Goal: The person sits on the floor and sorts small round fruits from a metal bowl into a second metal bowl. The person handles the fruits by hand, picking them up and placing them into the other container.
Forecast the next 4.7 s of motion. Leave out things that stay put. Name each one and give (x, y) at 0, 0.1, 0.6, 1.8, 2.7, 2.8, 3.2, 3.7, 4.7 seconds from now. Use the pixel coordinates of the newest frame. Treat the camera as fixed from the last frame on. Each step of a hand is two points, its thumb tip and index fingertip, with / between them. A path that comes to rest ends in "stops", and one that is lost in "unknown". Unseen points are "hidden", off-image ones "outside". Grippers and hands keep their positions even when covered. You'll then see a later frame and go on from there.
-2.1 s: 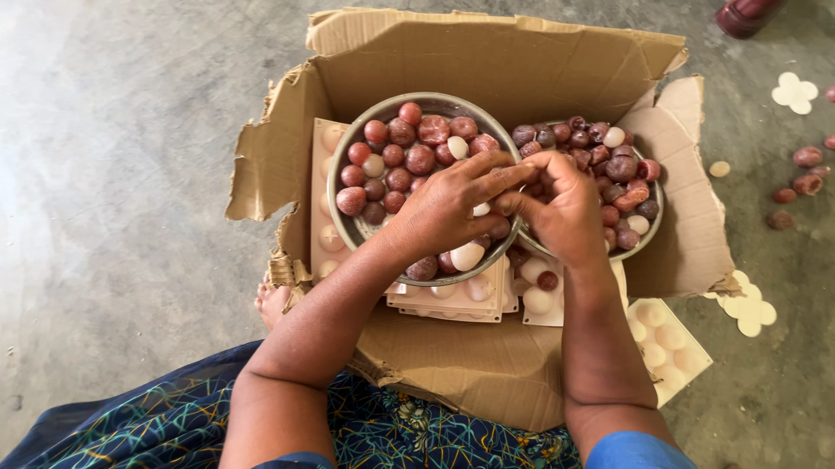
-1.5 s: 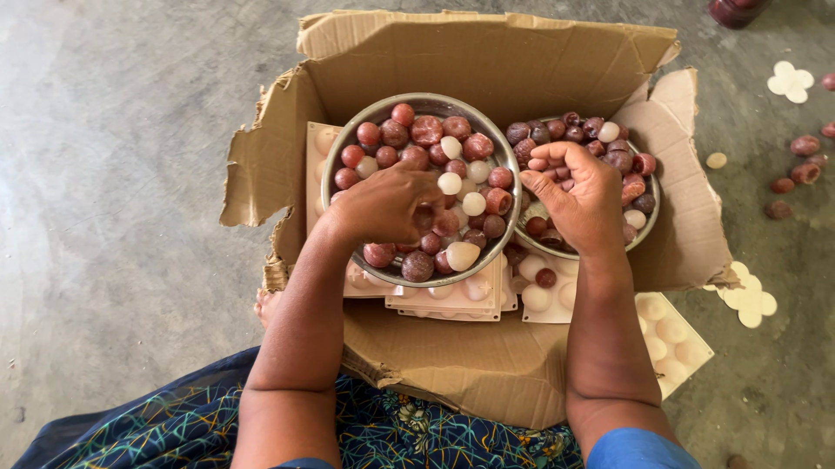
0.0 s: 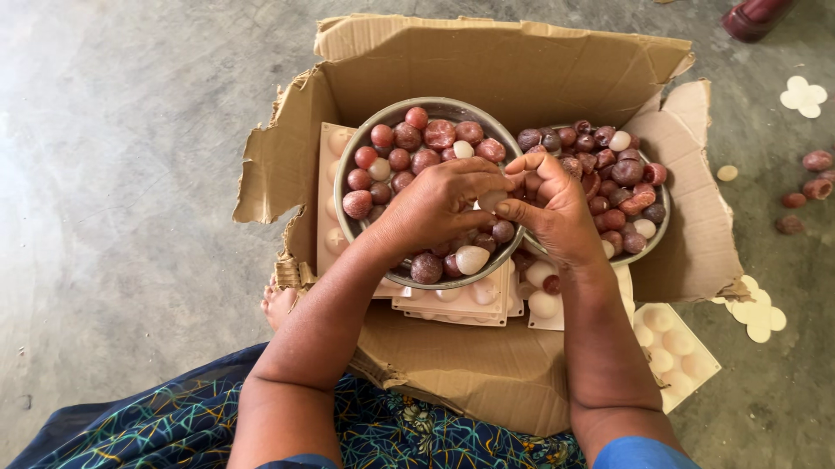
translucent whitish ball: (492, 199) (479, 187) hidden hidden hidden hidden hidden hidden hidden
smooth bright red round fruit: hidden hidden hidden hidden hidden hidden (556, 193) (515, 176) (515, 163)
left hand: (492, 218)/(515, 178) (481, 205)/(490, 170) (428, 198)/(428, 169) (419, 202)/(409, 175) (433, 173)/(423, 155) (433, 172)/(424, 154) (471, 186)/(464, 157) (500, 183)/(511, 169) (451, 157)/(456, 141)
right hand: (499, 205)/(508, 174) (501, 202)/(507, 169) (559, 174)/(568, 159) (541, 260)/(537, 223) (545, 247)/(525, 224) (546, 245)/(529, 225) (553, 205)/(545, 185) (508, 191)/(532, 163) (496, 182)/(520, 154)

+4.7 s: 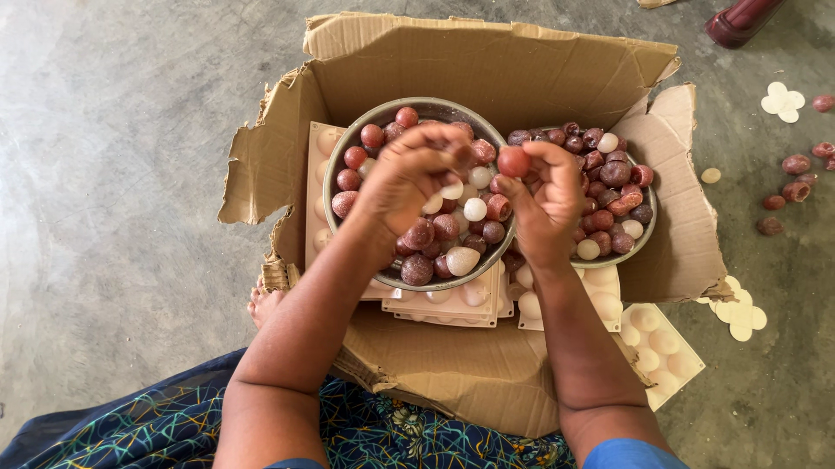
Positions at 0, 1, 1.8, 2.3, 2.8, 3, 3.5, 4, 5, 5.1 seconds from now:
smooth bright red round fruit: (513, 162) (485, 171) stops
small dark grey-purple fruit: hidden hidden hidden hidden hidden hidden (600, 166) (571, 159) (494, 183) (486, 180)
left hand: (448, 156)/(454, 140) (444, 155)/(439, 133) (453, 168)/(447, 140) (395, 136)/(391, 100) (420, 140)/(417, 110) (419, 136)/(414, 105) (427, 132)/(417, 115) (423, 122)/(418, 105) (484, 184)/(479, 155) (489, 196)/(487, 157)
right hand: (494, 181)/(518, 153) (499, 170)/(491, 155) (543, 155)/(553, 141) (584, 183)/(611, 161) (604, 189)/(618, 173) (605, 178)/(616, 168) (597, 169)/(608, 160) (571, 161)/(576, 151) (481, 195)/(491, 170) (475, 195)/(484, 172)

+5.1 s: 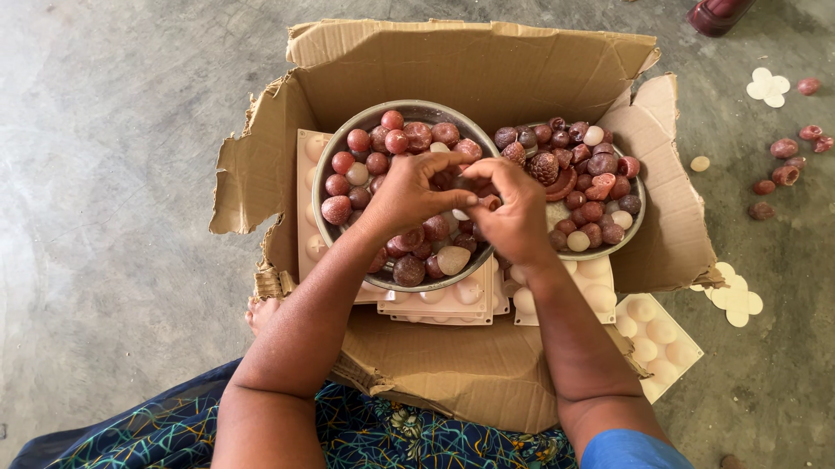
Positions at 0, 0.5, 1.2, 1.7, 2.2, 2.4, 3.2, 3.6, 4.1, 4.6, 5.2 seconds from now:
small dark grey-purple fruit: (470, 182) (433, 171) (387, 159) hidden hidden hidden hidden hidden hidden hidden hidden
large hollow mauve round fruit: hidden hidden hidden hidden hidden hidden (538, 166) (469, 180) (485, 170) (471, 179) (476, 181)
left hand: (472, 197)/(469, 159) (401, 131)/(399, 119) (401, 173)/(393, 156) (403, 163)/(389, 146) (403, 154)/(391, 143) (405, 149)/(390, 143) (432, 159)/(423, 149) (469, 181)/(476, 157) (418, 136)/(432, 130) (393, 170)/(405, 140) (364, 245)/(366, 225)
right hand: (459, 197)/(466, 174) (511, 280)/(560, 256) (605, 232)/(656, 205) (540, 201)/(522, 180) (524, 213)/(514, 178) (516, 218)/(513, 181) (524, 190)/(532, 159) (451, 209)/(472, 168) (464, 190)/(481, 155) (459, 201)/(475, 162) (463, 201)/(477, 166)

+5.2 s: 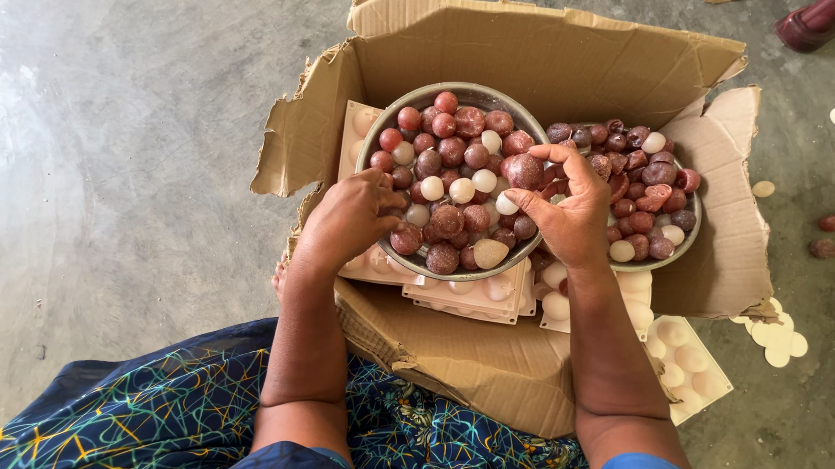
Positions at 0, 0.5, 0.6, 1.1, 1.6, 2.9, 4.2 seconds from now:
large hollow mauve round fruit: (524, 172) (514, 177) (498, 186) (437, 195) (420, 202) hidden hidden
left hand: (398, 225)/(402, 204) (403, 210)/(409, 195) (428, 211)/(429, 181) (449, 214)/(440, 169) (424, 212)/(423, 178) (527, 138)/(524, 121) (521, 143)/(517, 127)
right hand: (507, 191)/(529, 156) (497, 197)/(517, 161) (484, 206)/(503, 168) (466, 215)/(480, 175) (643, 147)/(676, 123) (641, 221)/(648, 208) (640, 231)/(640, 211)

